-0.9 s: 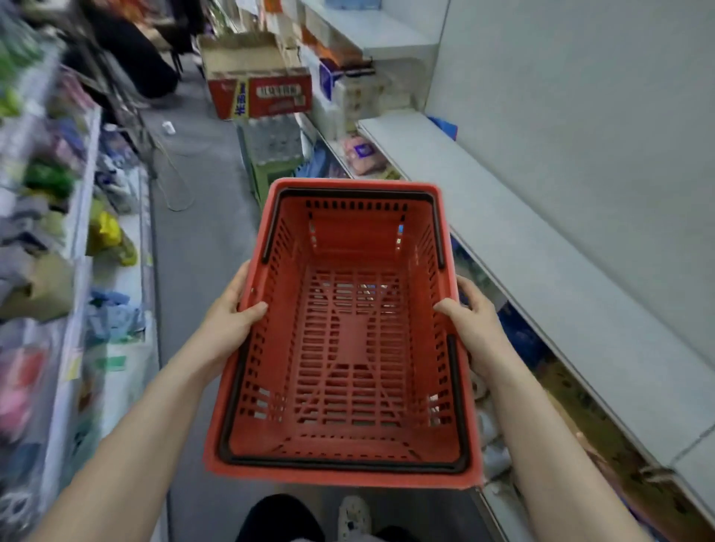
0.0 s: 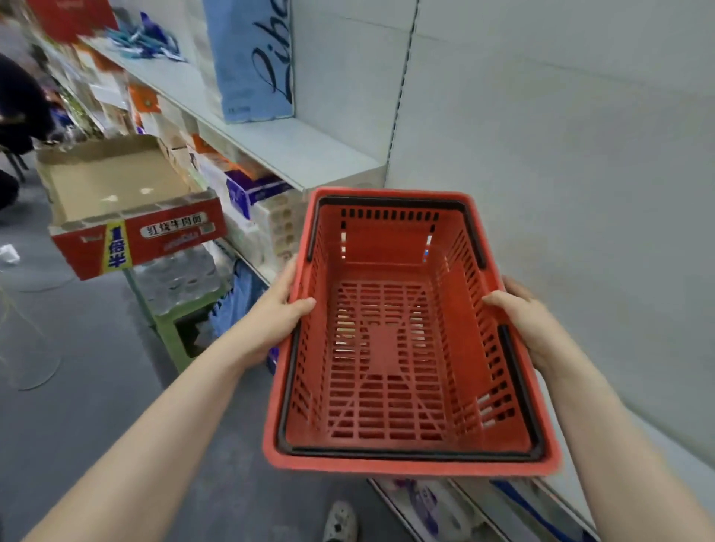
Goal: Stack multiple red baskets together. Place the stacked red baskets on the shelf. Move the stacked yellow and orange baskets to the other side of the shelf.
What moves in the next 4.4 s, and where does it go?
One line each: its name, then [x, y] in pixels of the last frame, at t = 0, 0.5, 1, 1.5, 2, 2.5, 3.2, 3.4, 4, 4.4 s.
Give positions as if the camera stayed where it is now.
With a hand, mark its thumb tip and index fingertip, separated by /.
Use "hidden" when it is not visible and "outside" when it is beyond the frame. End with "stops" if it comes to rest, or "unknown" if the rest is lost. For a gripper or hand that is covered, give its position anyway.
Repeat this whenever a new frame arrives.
stack of red shopping baskets: [400, 333] [436, 283] [412, 270] [418, 249] [420, 240] [417, 235] stops
left hand: [313, 297]/[314, 246] [375, 221]/[363, 194] [351, 217]/[352, 220] [367, 237]/[381, 225] [374, 224]/[388, 215] [444, 342]/[463, 327] outside outside outside outside
right hand: [485, 304]/[474, 287] [490, 235]/[477, 232] [318, 274]/[355, 254] [439, 290]/[457, 271] [445, 293]/[464, 274] [559, 468]/[583, 443] unknown

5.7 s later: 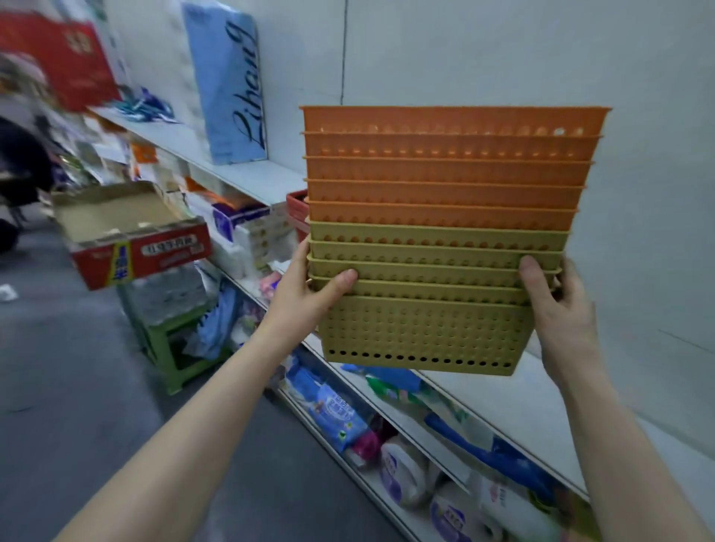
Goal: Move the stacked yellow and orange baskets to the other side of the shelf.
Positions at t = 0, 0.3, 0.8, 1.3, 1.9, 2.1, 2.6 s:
stack of orange and yellow baskets: [439, 237] [351, 153] [272, 106] [253, 120] [280, 138] [289, 137] [301, 137]
left hand: [356, 272]/[333, 234] [269, 178]/[254, 156] [211, 125]/[202, 112] [202, 134]/[199, 116] [235, 145]/[232, 127] [248, 143]/[240, 125] [263, 143]/[257, 127]
right hand: [527, 259]/[528, 244] [403, 159]/[405, 157] [296, 105]/[306, 105] [255, 120]/[268, 120] [271, 148]/[290, 143] [279, 147]/[300, 145] [290, 147]/[313, 144]

